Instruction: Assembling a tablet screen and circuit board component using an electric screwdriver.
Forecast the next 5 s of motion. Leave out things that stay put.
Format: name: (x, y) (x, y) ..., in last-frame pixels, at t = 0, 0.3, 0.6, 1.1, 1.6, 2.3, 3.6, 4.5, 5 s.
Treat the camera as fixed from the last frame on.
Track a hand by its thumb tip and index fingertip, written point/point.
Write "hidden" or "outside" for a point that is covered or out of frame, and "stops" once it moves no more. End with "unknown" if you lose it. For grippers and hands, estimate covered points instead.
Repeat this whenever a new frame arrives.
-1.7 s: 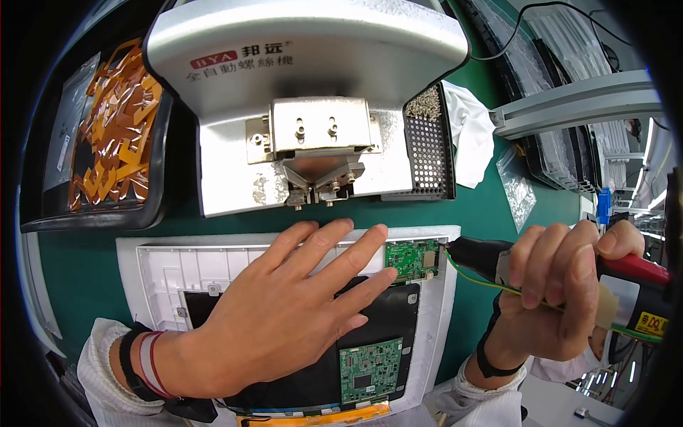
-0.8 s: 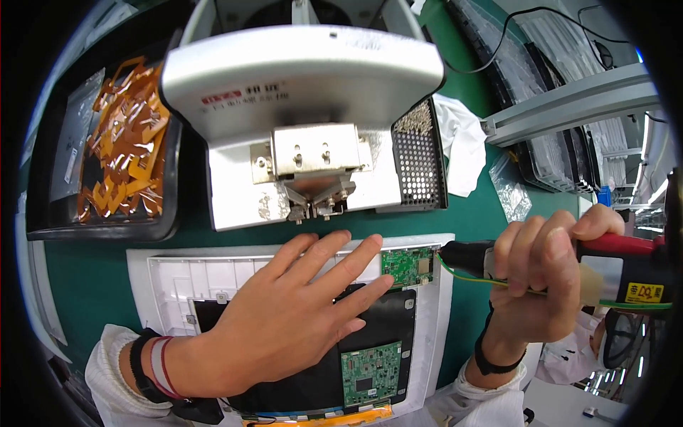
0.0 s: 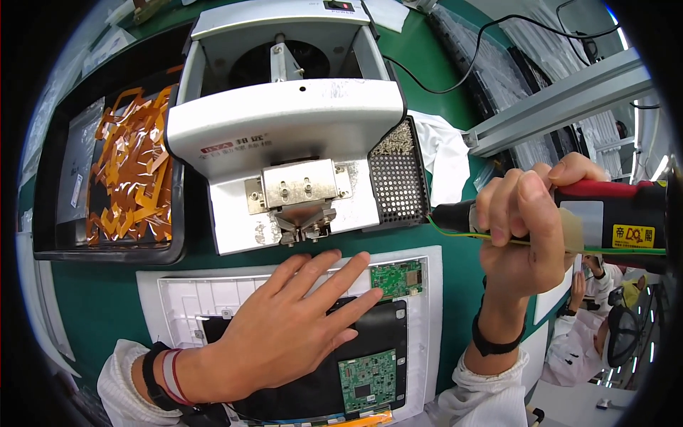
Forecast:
black and red electric screwdriver: (555, 219) (546, 219) (547, 217) (543, 219) (544, 217) (542, 326) (543, 425) outside (528, 425)
left hand: (347, 336)/(376, 293) (346, 337)/(376, 293) (346, 337)/(376, 293) (345, 337)/(376, 293) (344, 336)/(376, 292) (342, 336)/(375, 294) (396, 386)/(389, 363) (383, 368)/(376, 360) (384, 369)/(388, 352)
right hand: (533, 179)/(555, 168) (524, 175)/(545, 165) (527, 178)/(548, 167) (524, 177)/(548, 171) (527, 174)/(545, 166) (544, 318)/(570, 300) unknown

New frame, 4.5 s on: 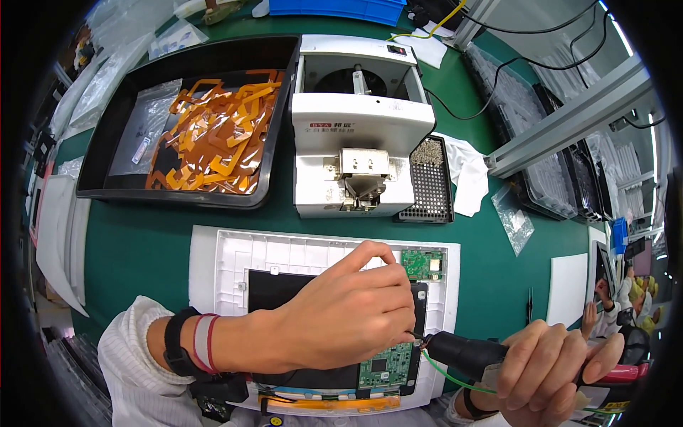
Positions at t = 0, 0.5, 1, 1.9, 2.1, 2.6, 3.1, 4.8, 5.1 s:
black and red electric screwdriver: (539, 368) (538, 358) (551, 288) (535, 283) (534, 283) (534, 282) (534, 281) (545, 359) (543, 360)
left hand: (404, 338)/(399, 327) (404, 340)/(411, 321) (387, 316)/(403, 277) unknown
right hand: (569, 402)/(601, 373) (562, 392)/(592, 366) (545, 269)/(567, 258) (531, 264)/(559, 264) (531, 264)/(557, 264) (532, 268)/(554, 255) (530, 268)/(554, 254) (580, 382)/(607, 355) (573, 383)/(602, 356)

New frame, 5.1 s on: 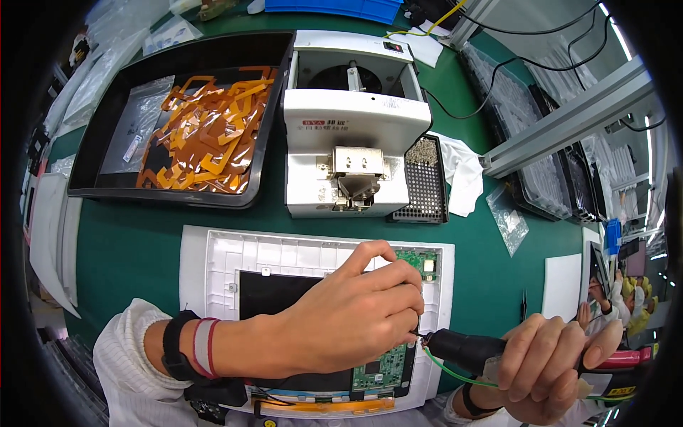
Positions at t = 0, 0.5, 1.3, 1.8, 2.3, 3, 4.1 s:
black and red electric screwdriver: (542, 363) (545, 352) (541, 294) (523, 282) (518, 283) (516, 281) (533, 279)
left hand: (407, 339)/(402, 328) (409, 343)/(409, 333) (383, 320)/(404, 275) unknown
right hand: (573, 385)/(601, 358) (533, 370)/(586, 316) (535, 269)/(561, 249) (521, 260)/(547, 242) (523, 265)/(543, 241) (527, 262)/(535, 248) (505, 272)/(542, 245)

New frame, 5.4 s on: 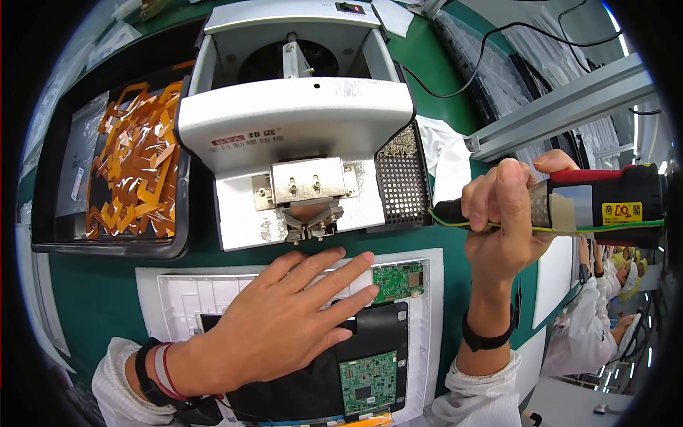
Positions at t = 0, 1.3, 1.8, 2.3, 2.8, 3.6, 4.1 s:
black and red electric screwdriver: (546, 209) (510, 328) (494, 322) (485, 324) (483, 329) (579, 273) (562, 229)
right hand: (499, 162)/(536, 159) (524, 317)/(560, 288) (492, 314)/(534, 266) (488, 317)/(531, 273) (467, 315)/(523, 295) (594, 267)/(600, 220) (550, 178)/(570, 160)

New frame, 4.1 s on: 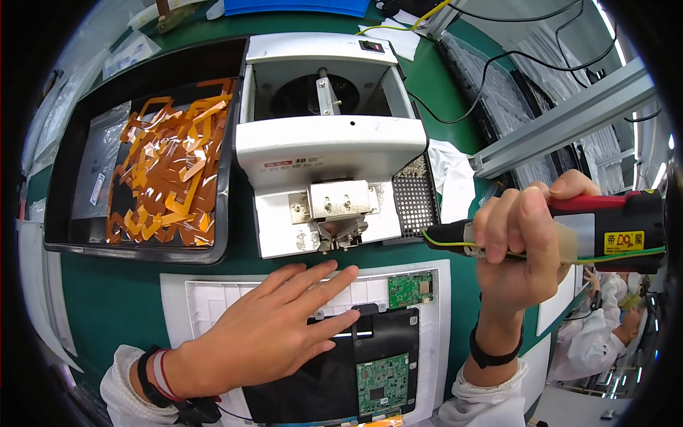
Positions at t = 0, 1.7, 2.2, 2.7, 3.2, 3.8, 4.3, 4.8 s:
black and red electric screwdriver: (550, 235) (520, 314) (473, 326) (471, 324) (419, 338) (500, 338) (575, 349) (559, 245)
left hand: (328, 348)/(351, 319) (335, 347)/(350, 317) (341, 338)/(350, 316) (338, 337)/(352, 313) (340, 339)/(351, 315) (336, 342)/(357, 316) (336, 358)/(355, 318) (342, 366)/(365, 327)
right hand: (538, 193)/(556, 176) (559, 287)/(583, 269) (487, 322)/(526, 294) (491, 316)/(524, 291) (437, 355)/(471, 333) (463, 338)/(524, 290) (551, 287)/(618, 242) (431, 166)/(516, 141)

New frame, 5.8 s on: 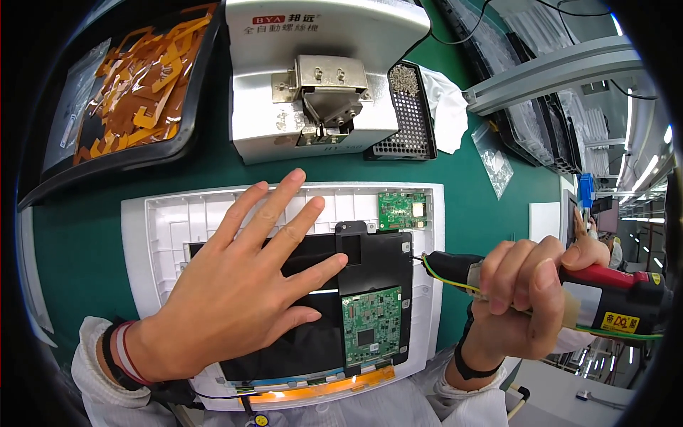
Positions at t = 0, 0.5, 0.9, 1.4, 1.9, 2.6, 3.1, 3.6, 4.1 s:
black and red electric screwdriver: (544, 290) (541, 289) (540, 284) (598, 275) (534, 66) (622, 162) (598, 144) (540, 369) (523, 384)
right hand: (550, 265)/(574, 258) (544, 263)/(570, 253) (537, 259)/(562, 256) (622, 252)/(647, 236) outside unknown

